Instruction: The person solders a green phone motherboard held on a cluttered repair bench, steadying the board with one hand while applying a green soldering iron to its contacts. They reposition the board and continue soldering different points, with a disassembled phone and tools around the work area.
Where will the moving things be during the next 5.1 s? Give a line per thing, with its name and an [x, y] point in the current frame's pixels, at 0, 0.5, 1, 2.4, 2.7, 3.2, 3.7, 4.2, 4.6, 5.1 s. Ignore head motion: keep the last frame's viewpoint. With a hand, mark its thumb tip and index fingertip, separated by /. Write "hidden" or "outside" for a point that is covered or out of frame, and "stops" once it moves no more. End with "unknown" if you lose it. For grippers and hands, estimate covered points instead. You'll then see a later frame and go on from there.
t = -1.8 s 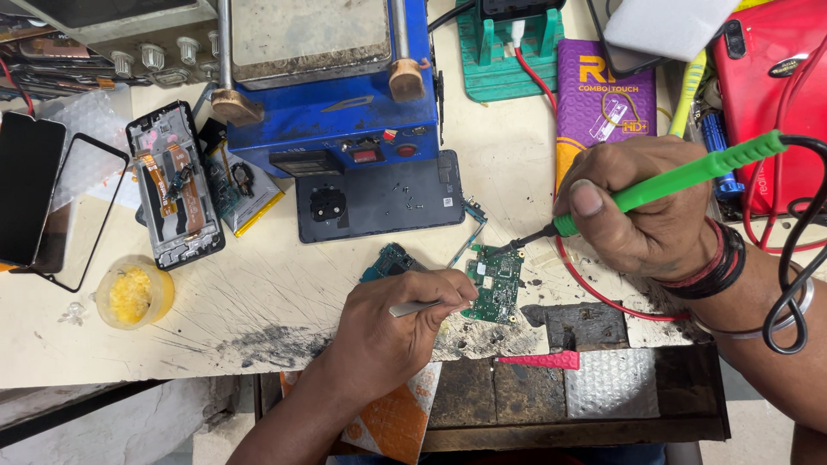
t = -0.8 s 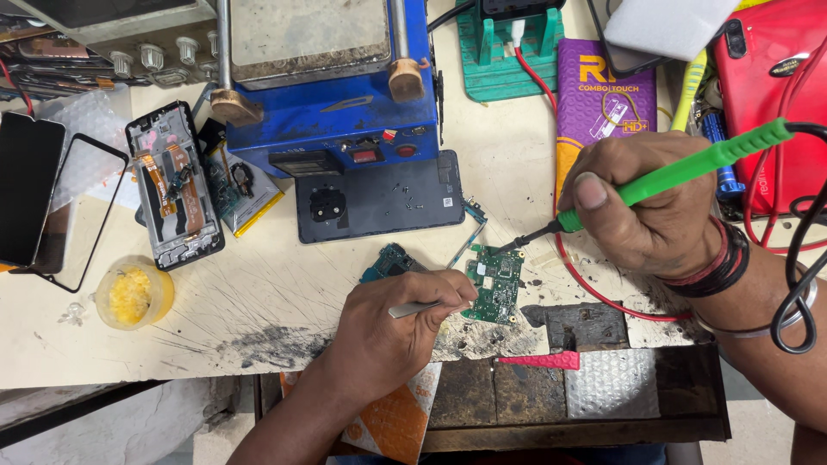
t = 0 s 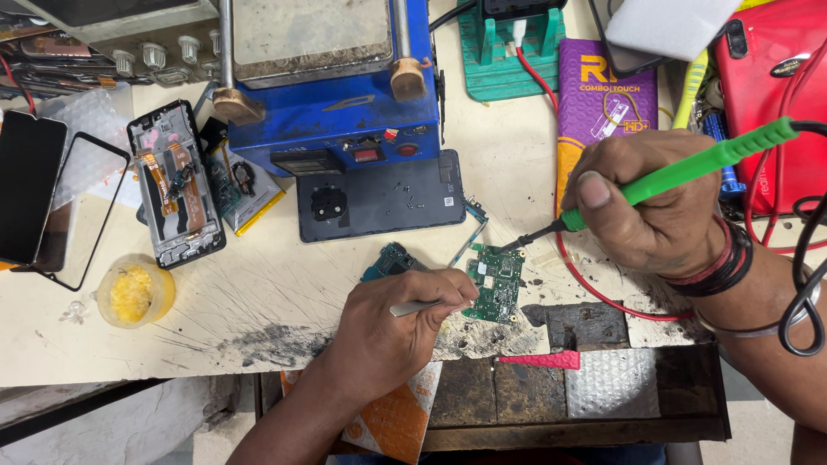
green soldering iron: [647, 187] [647, 188] [646, 189] [642, 189] [641, 187] [649, 180] [663, 152] [658, 133] [655, 135] [655, 139]
metal tweezers: [425, 305] [425, 305] [425, 304] [426, 304] [425, 304] [425, 302] [424, 303] outside hidden hidden
left hand: [462, 302]/[450, 290] [461, 301]/[449, 290] [462, 302]/[450, 290] [461, 299]/[451, 290] [460, 299]/[451, 290] [461, 298]/[449, 289] [461, 300]/[449, 290] [556, 464]/[593, 451] outside outside
right hand: [583, 171]/[610, 204] [584, 170]/[610, 203] [584, 172]/[610, 204] [581, 169]/[601, 202] [578, 169]/[600, 202] [588, 159]/[608, 196] [620, 128]/[610, 165] [627, 109]/[609, 150] [632, 112]/[620, 147] [628, 111]/[617, 146]

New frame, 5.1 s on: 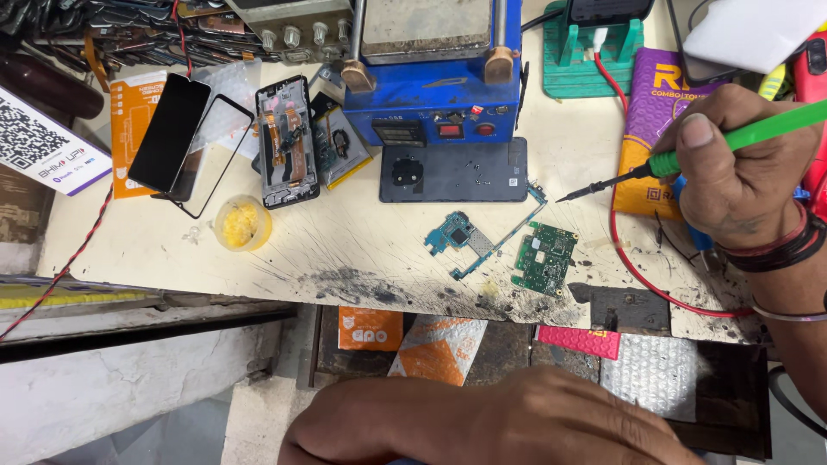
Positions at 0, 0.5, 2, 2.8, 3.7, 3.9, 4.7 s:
green soldering iron: [724, 143] [720, 147] [724, 148] [750, 160] [701, 176] stops
left hand: outside/[640, 457] outside/[631, 452] [612, 429]/[639, 433] [515, 250]/[509, 238] [522, 261]/[518, 246] stops
right hand: [699, 114]/[685, 149] [696, 117]/[683, 149] [704, 118]/[689, 152] [711, 141]/[703, 180] [647, 167]/[654, 203] stops

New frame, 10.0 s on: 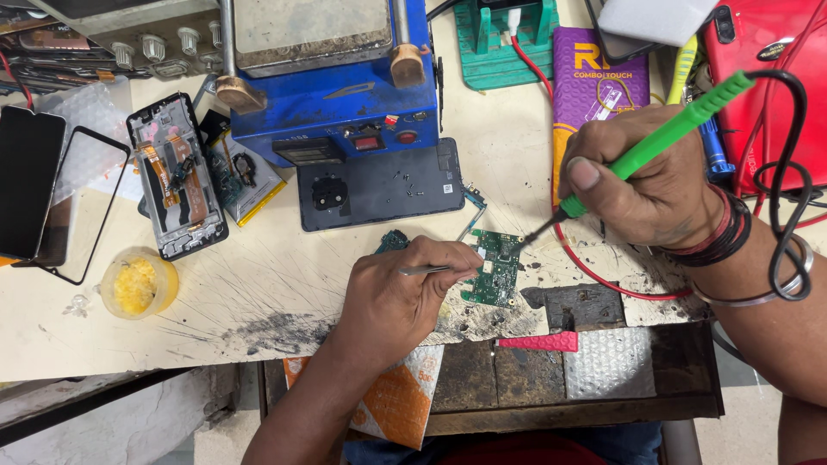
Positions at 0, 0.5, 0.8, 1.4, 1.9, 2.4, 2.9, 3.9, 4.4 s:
green soldering iron: [627, 165] [627, 166] [630, 165] [629, 166] [625, 166] [627, 167] [663, 135] [759, 131] [755, 254]
metal tweezers: [433, 270] [433, 270] [433, 270] [435, 270] [435, 267] [440, 262] [442, 252] [447, 243] [446, 246]
left hand: [464, 268]/[460, 254] [464, 269]/[459, 256] [465, 269]/[461, 257] [467, 267]/[460, 257] [462, 264]/[460, 253] [457, 262]/[459, 248] [467, 253]/[460, 243] [466, 248]/[461, 235] [464, 246]/[459, 239]
right hand: [577, 160]/[582, 193] [577, 162]/[586, 194] [577, 160]/[585, 194] [577, 161]/[585, 194] [574, 162]/[587, 192] [582, 160]/[594, 191] [630, 118]/[630, 157] [772, 89]/[728, 129] [745, 242]/[701, 231]

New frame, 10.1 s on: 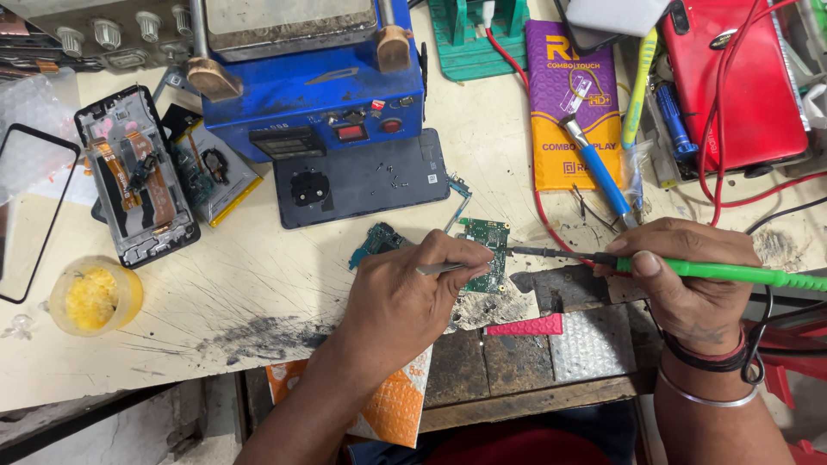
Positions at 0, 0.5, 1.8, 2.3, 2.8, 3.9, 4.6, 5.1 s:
left hand: [474, 264]/[464, 249] [476, 264]/[463, 243] [473, 265]/[466, 240] [473, 261]/[454, 214] [475, 264]/[465, 246] [476, 262]/[462, 237] [475, 264]/[456, 224] [478, 264]/[465, 248]

